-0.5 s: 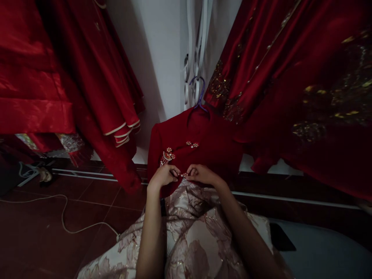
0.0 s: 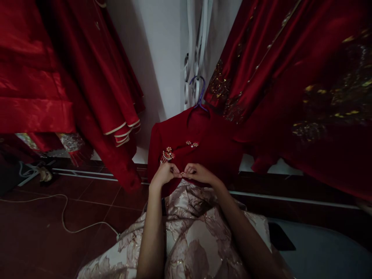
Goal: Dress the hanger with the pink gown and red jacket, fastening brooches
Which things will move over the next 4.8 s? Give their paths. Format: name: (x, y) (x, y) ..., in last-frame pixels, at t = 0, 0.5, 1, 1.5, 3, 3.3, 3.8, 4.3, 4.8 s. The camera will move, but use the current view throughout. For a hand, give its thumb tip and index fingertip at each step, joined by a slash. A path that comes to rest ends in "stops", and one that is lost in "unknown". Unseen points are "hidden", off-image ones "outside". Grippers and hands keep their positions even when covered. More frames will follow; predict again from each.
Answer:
red jacket with brooches: (196, 146) (196, 147) (197, 147) (197, 147) (197, 147) (197, 131) (180, 145) (164, 164) (164, 164)
pink floral gown: (189, 230) (189, 230) (189, 230) (189, 230) (189, 230) (189, 230) (196, 217) (197, 214) (193, 217)
left hand: (182, 177)/(180, 175) (181, 167)/(178, 166) (171, 155)/(173, 154) (179, 154)/(171, 147) (182, 133)/(183, 126) (161, 129)/(161, 119) (154, 149)/(156, 147) (169, 124)/(166, 131) (159, 161)/(156, 162)
right hand: (184, 176)/(186, 175) (190, 177)/(192, 175) (195, 182)/(195, 179) (199, 187)/(199, 183) (193, 124)/(208, 122) (219, 125)/(228, 130) (240, 136)/(238, 138) (246, 133)/(242, 131) (247, 163)/(241, 163)

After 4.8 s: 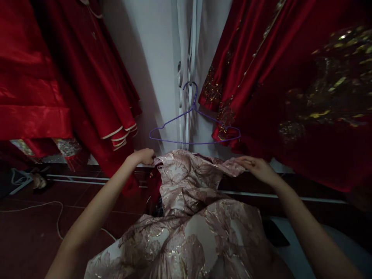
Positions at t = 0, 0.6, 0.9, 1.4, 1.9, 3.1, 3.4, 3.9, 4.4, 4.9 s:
red jacket with brooches: (153, 181) (153, 181) (153, 181) (153, 181) (153, 181) (153, 181) (153, 181) (154, 181) (142, 158) (161, 151)
left hand: (155, 163)/(153, 164) (198, 162)/(196, 162) (199, 163)/(194, 162) (194, 161)/(189, 162) (212, 158)/(212, 159) (149, 139)/(149, 138) (165, 127)/(167, 131) (155, 173)/(153, 173) (150, 125)/(150, 129) (179, 118)/(179, 115)
right hand: (238, 162)/(234, 162) (254, 141)/(251, 141) (254, 137)/(252, 135) (259, 140)/(259, 139) (233, 125)/(230, 125) (232, 124)/(231, 126) (230, 126)/(230, 128) (229, 127)/(228, 129) (229, 127)/(230, 129) (212, 126)/(220, 134)

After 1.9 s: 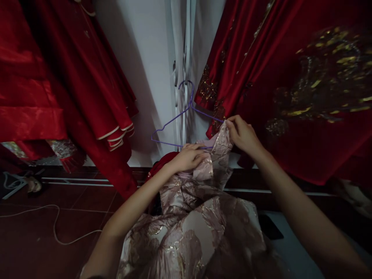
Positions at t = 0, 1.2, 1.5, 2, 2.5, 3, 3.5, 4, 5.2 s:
red jacket with brooches: (159, 165) (159, 165) (159, 165) (152, 180) (139, 157) (157, 150) (156, 149) (155, 150) (184, 137)
pink floral gown: (189, 217) (186, 210) (187, 210) (187, 210) (186, 211) (188, 213) (182, 226) stops
left hand: (208, 156)/(208, 157) (146, 138)/(146, 138) (161, 126)/(164, 131) (153, 173)/(151, 173) (147, 125)/(147, 129) (175, 117)/(175, 114) (170, 113)/(169, 115) unknown
right hand: (228, 123)/(225, 124) (226, 123)/(226, 124) (225, 124)/(225, 126) (224, 125)/(223, 127) (224, 125)/(225, 127) (208, 124)/(216, 133) (184, 134)/(178, 134) (179, 143)/(176, 146) (244, 136)/(245, 126)

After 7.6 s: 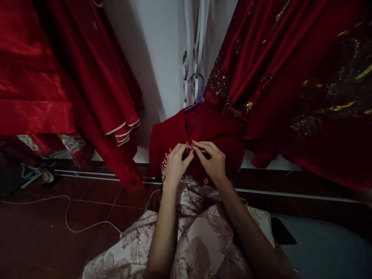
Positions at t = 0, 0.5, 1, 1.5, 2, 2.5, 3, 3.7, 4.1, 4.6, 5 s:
left hand: (192, 153)/(193, 149) (192, 153)/(194, 150) (193, 152)/(196, 144) (176, 148)/(189, 150) (178, 149)/(193, 155) (186, 163)/(180, 163) (180, 162)/(181, 162) (172, 157)/(169, 151) (173, 158)/(172, 153) (174, 154)/(172, 152) (172, 154)/(171, 152)
right hand: (198, 149)/(193, 142) (197, 150)/(194, 141) (190, 165)/(198, 135) (214, 151)/(216, 146) (192, 164)/(186, 157) (191, 165)/(185, 159) (184, 163)/(186, 159) (185, 162)/(190, 161) (181, 157)/(182, 156) (177, 154)/(178, 153) (176, 152)/(177, 152)

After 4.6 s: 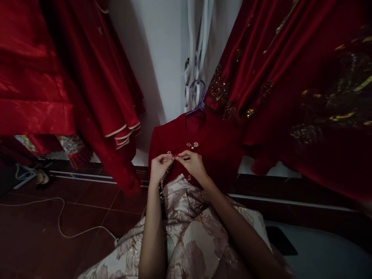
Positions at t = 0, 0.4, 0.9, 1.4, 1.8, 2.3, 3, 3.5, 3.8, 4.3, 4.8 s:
left hand: (174, 159)/(172, 156) (172, 158)/(171, 156) (174, 159)/(173, 156) (172, 164)/(174, 163) (178, 183)/(178, 171) (171, 177)/(162, 166) (174, 182)/(167, 184) (176, 179)/(166, 165) (169, 173)/(156, 153) (164, 172)/(164, 160) (164, 171)/(168, 163)
right hand: (177, 158)/(178, 157) (176, 157)/(177, 157) (178, 156)/(178, 156) (182, 161)/(181, 161) (190, 173)/(187, 174) (191, 173)/(188, 175) (192, 180)/(192, 178) (191, 179)/(190, 179) (192, 178)/(190, 178) (188, 183)/(188, 178) (190, 180)/(192, 177)

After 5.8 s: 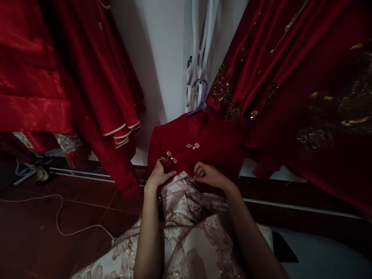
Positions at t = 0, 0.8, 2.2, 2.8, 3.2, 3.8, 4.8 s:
left hand: (175, 173)/(163, 161) (175, 174)/(173, 171) (180, 175)/(179, 172) (180, 175)/(181, 174) (182, 175)/(182, 173) (180, 174)/(181, 172) (174, 178)/(177, 173)
right hand: (195, 180)/(195, 174) (194, 172)/(193, 164) (186, 175)/(179, 172) (185, 171)/(180, 170) (186, 170)/(181, 169) (184, 173)/(180, 169) (183, 174)/(181, 170)

